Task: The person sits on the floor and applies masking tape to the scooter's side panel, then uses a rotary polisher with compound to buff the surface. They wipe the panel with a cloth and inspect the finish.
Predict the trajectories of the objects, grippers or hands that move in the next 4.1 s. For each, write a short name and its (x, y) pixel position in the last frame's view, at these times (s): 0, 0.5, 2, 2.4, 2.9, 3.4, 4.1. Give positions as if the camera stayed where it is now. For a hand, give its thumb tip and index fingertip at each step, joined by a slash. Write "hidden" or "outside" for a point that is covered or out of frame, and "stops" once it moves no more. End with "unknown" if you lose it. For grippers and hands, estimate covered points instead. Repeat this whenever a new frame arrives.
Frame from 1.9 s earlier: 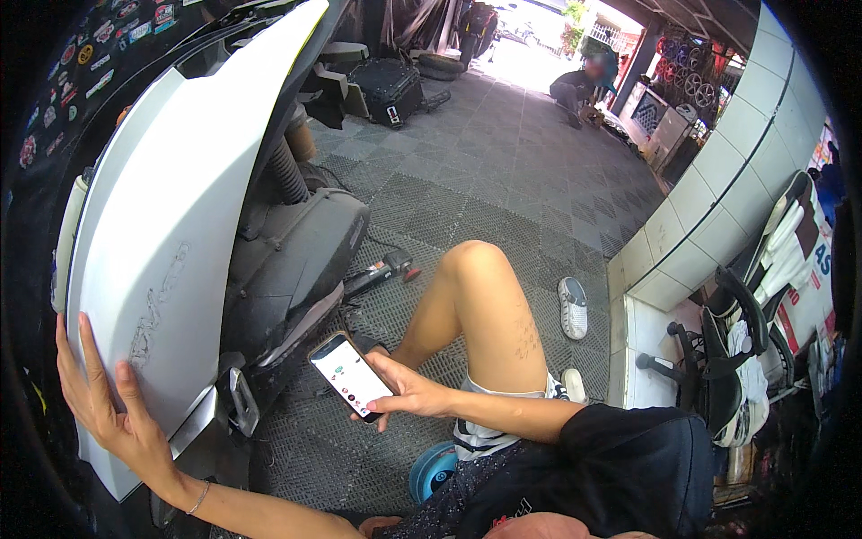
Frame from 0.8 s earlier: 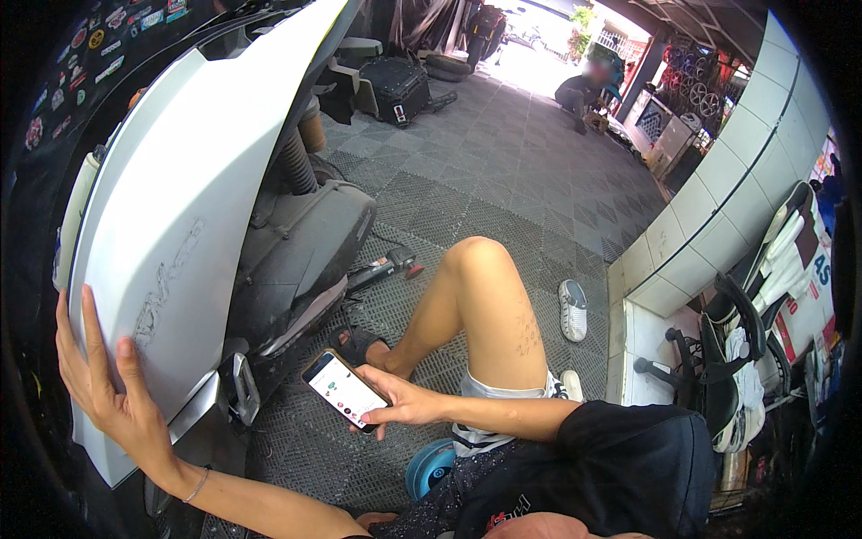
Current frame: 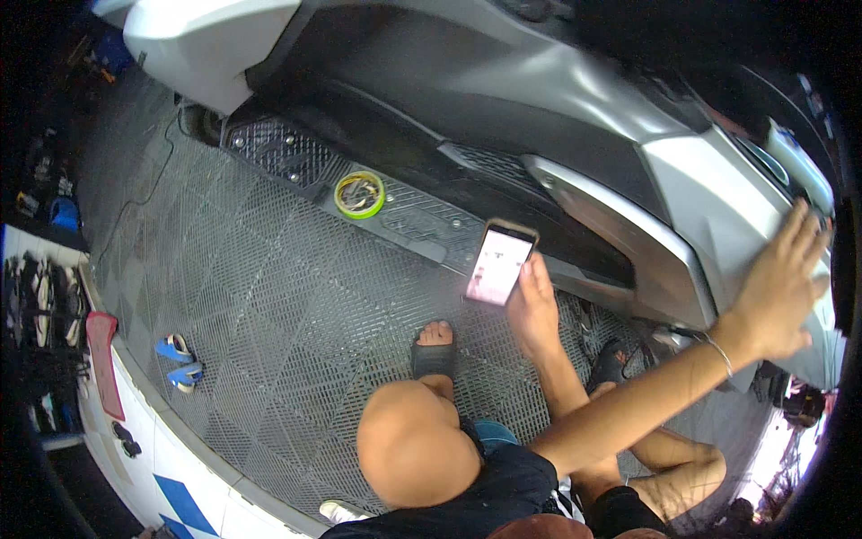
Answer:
smartphone: (501, 263) (452, 195) (489, 227) stops
gray microfiber cloth: hidden hidden (762, 437) (740, 415) stops
left hand: (808, 342)/(827, 281) (828, 311)/(835, 256) (790, 206)/(780, 185) (788, 220)/(787, 194) unknown
right hand: (528, 264)/(508, 251) (513, 215)/(501, 200) (782, 422)/(798, 414) (770, 378)/(805, 357) stops

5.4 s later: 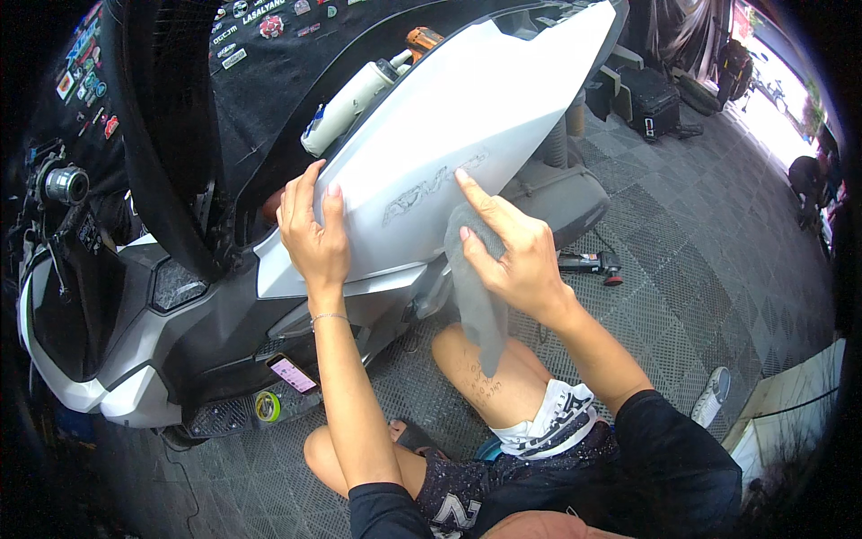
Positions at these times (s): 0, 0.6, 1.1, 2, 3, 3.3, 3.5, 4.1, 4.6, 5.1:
right hand: (472, 230)/(467, 167) (469, 233)/(464, 171) (470, 232)/(464, 171) (464, 236)/(458, 173) (473, 233)/(466, 169) (470, 240)/(458, 179) (462, 240)/(447, 175) (465, 240)/(444, 177) (464, 241)/(446, 174) (460, 243)/(440, 178)

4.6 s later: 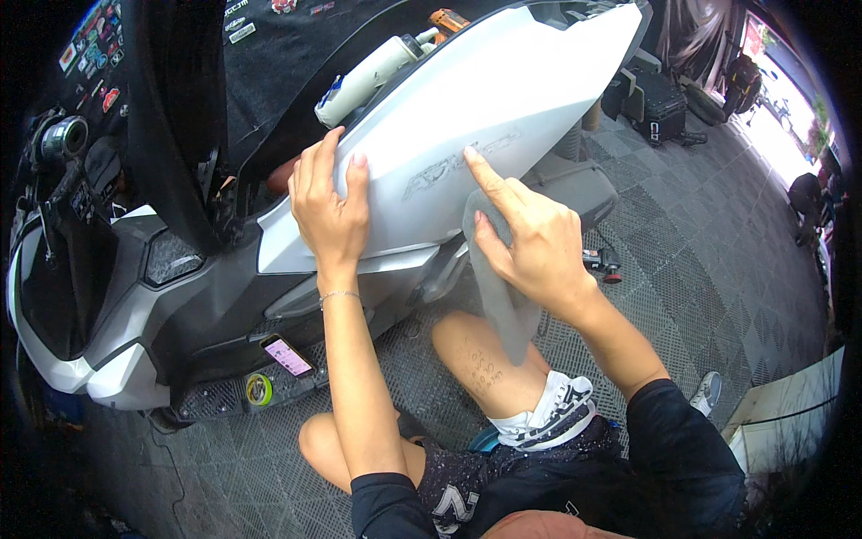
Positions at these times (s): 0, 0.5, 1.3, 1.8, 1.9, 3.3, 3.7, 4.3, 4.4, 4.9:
gray microfiber cloth: (500, 286) (499, 286) (489, 293) (478, 343) (501, 393) (304, 141) stops
left hand: (357, 158)/(341, 134) (360, 157)/(341, 132) (370, 159)/(343, 133) (456, 180)/(385, 106) (498, 182)/(441, 103) (286, 156)/(285, 152) (315, 164)/(311, 188) (279, 185)/(276, 180) (293, 189)/(284, 179) (334, 431)/(335, 432)
right hand: (484, 222)/(472, 152) (480, 224)/(466, 155) (468, 236)/(450, 165) (470, 321)/(473, 291) (499, 384)/(499, 362) (598, 303)/(597, 293) (612, 288)/(609, 286) (581, 293)/(582, 284) (598, 295)/(597, 279) (608, 282)/(608, 272)

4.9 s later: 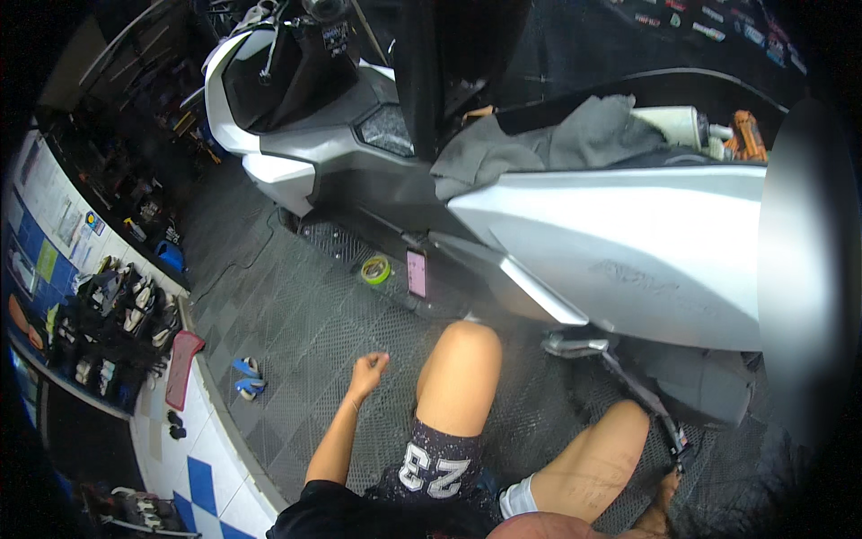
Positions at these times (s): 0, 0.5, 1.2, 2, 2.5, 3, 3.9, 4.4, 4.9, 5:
gray microfiber cloth: (539, 146) (539, 146) (509, 107) (506, 401) (505, 425) (502, 457) (456, 499) (465, 507) (472, 518) (473, 518)
green foam polishing pad: hidden hidden (764, 160) (764, 160) (759, 146) (771, 358) (612, 536) (573, 518) (561, 517) (556, 517)
left hand: (385, 353)/(386, 354) (398, 304)/(404, 300) (540, 175)/(536, 170) (561, 488)/(552, 482) (555, 489)/(556, 476) (506, 479)/(527, 470) (418, 521)/(438, 501) (426, 522)/(449, 504) (443, 514)/(473, 502) (446, 509)/(478, 498)
right hand: (667, 472)/(676, 464) (612, 484)/(627, 477) (713, 524)/(723, 522) (797, 178)/(798, 176) (780, 178)/(776, 161) unknown

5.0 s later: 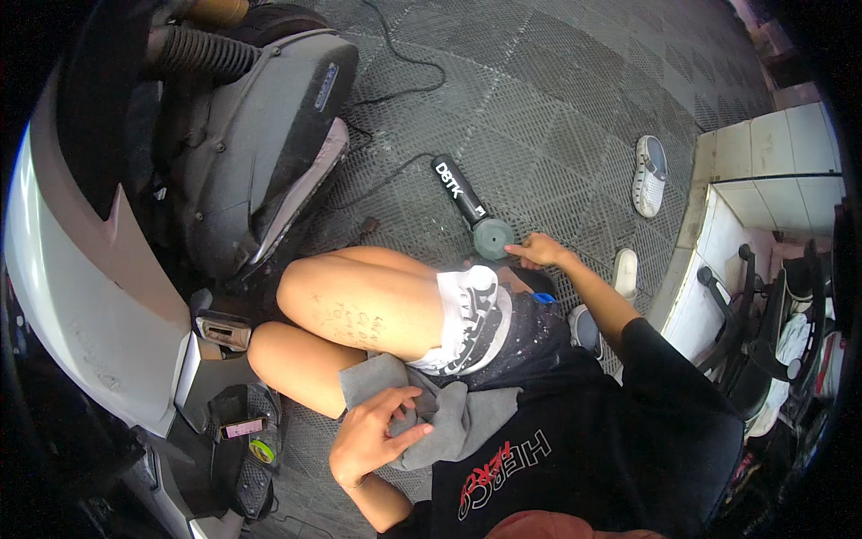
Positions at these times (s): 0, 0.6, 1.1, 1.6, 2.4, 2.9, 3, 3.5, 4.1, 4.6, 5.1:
gray microfiber cloth: (434, 410) (462, 448) stops
green foam polishing pad: (493, 239) hidden hidden hidden (492, 206) (268, 522) (252, 524) (236, 490) (240, 474) (244, 467) (245, 468)
black rotary polisher: (462, 193) (466, 195) (457, 201) (462, 195) (547, 197) (473, 282) (441, 301) (410, 329) (391, 336) (392, 329) (392, 328)
left hand: (430, 429)/(418, 393) (524, 225)/(513, 206) (423, 329)/(400, 321) (457, 286)/(434, 275) (526, 195)/(493, 168) (327, 402)/(302, 348) (276, 427)/(270, 359) (242, 435)/(211, 360) (252, 422)/(224, 322) (255, 413)/(240, 311) (249, 411)/(248, 321)
right hand: (505, 247)/(519, 258) (527, 221)/(526, 215) (531, 179)/(525, 185) (529, 175)/(515, 189) (579, 209)/(556, 171) (471, 352)/(452, 257) (440, 370)/(422, 277) (409, 406)/(392, 304) (389, 409)/(376, 317) (389, 400)/(383, 313) (390, 396)/(379, 313)

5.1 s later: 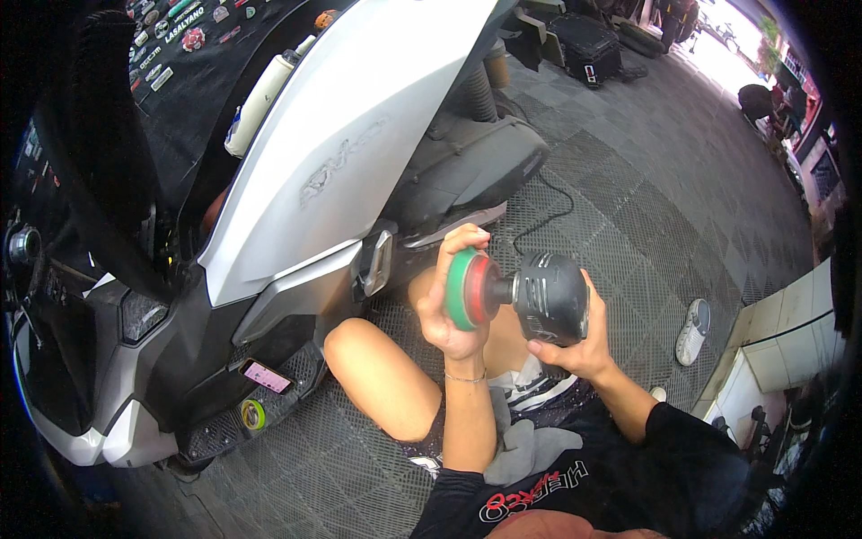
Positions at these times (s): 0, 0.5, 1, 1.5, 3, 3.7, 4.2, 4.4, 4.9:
green foam polishing pad: (463, 288) (474, 288) (479, 280) (500, 246) (420, 273) (382, 314) (391, 303) (414, 260) (420, 312)
black rotary polisher: (548, 298) (553, 293) (556, 296) (572, 287) (473, 303) (427, 335) (441, 330) (457, 309) (420, 373)
left hand: (435, 288)/(478, 235) (451, 272)/(492, 225) (461, 252)/(492, 215) (504, 241)/(482, 214) (451, 459)/(413, 468) outside/(429, 531) (440, 422)/(416, 397) (487, 371)/(424, 333) (445, 390)/(434, 342)
right hand: (529, 344)/(548, 282) (535, 338)/(547, 281) (543, 324)/(550, 270) (564, 300)/(574, 264) (467, 311)/(469, 286) (429, 369)/(427, 336) (433, 361)/(440, 318) (449, 359)/(458, 307) (342, 47)/(356, 41)

